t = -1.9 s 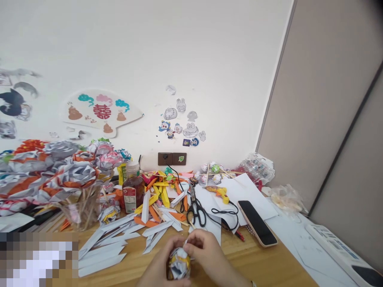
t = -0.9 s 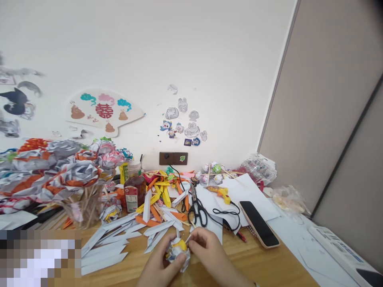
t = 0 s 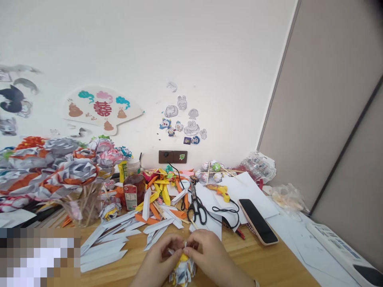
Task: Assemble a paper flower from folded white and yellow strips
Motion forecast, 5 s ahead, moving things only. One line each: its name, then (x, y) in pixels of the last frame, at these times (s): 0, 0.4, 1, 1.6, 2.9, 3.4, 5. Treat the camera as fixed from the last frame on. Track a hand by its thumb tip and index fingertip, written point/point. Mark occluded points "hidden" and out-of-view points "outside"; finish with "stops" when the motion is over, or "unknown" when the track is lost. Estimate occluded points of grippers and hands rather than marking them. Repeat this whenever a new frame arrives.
white and yellow paper flower: (183, 269) (183, 271) (184, 282) (185, 251) (175, 254) (168, 247) (170, 240)
left hand: (183, 249)/(187, 247) (185, 250)/(182, 254) (184, 268)/(176, 271) (177, 266)/(189, 230) (173, 255)/(175, 230) (173, 250)/(168, 226) (174, 243)/(170, 225)
right hand: (185, 252)/(184, 254) (184, 254)/(187, 257) (185, 269)/(183, 266) (191, 237)/(195, 236) (184, 243)/(179, 238) (182, 258)/(173, 230) (216, 189)/(219, 186)

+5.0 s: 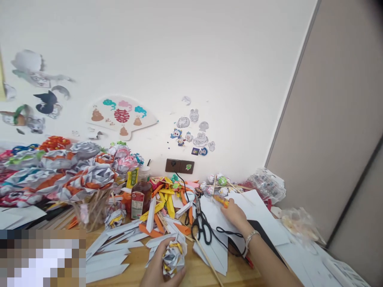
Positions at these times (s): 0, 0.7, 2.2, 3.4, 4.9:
white and yellow paper flower: (174, 257) (170, 258) (169, 264) (175, 271) (178, 277)
yellow hot glue gun: (224, 203) (218, 241) (216, 253) (226, 229) (226, 229)
left hand: (178, 262)/(175, 240) (176, 260)/(171, 244) (177, 266)/(171, 249) unknown
right hand: (223, 204)/(225, 202) (216, 251)/(230, 222) (223, 257)/(217, 249) (199, 267)/(191, 255) (200, 285)/(188, 269)

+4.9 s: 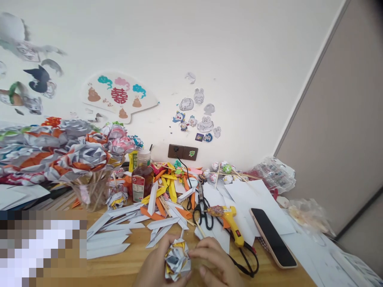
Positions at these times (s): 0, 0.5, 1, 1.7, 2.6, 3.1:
white and yellow paper flower: (177, 260) (182, 270) stops
right hand: (199, 269)/(188, 254) (197, 272)/(194, 263) (193, 281)/(194, 276) (190, 272)/(193, 278) (193, 269)/(195, 274) (194, 272)/(194, 270)

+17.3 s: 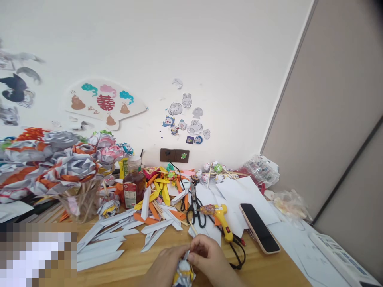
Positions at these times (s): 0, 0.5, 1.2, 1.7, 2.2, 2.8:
white and yellow paper flower: (184, 273) (186, 279) outside outside outside (184, 269)
right hand: (185, 257)/(190, 255) (186, 258)/(194, 258) (185, 273)/(190, 267) (189, 281)/(189, 280) (191, 273)/(191, 277) (191, 253)/(189, 254)

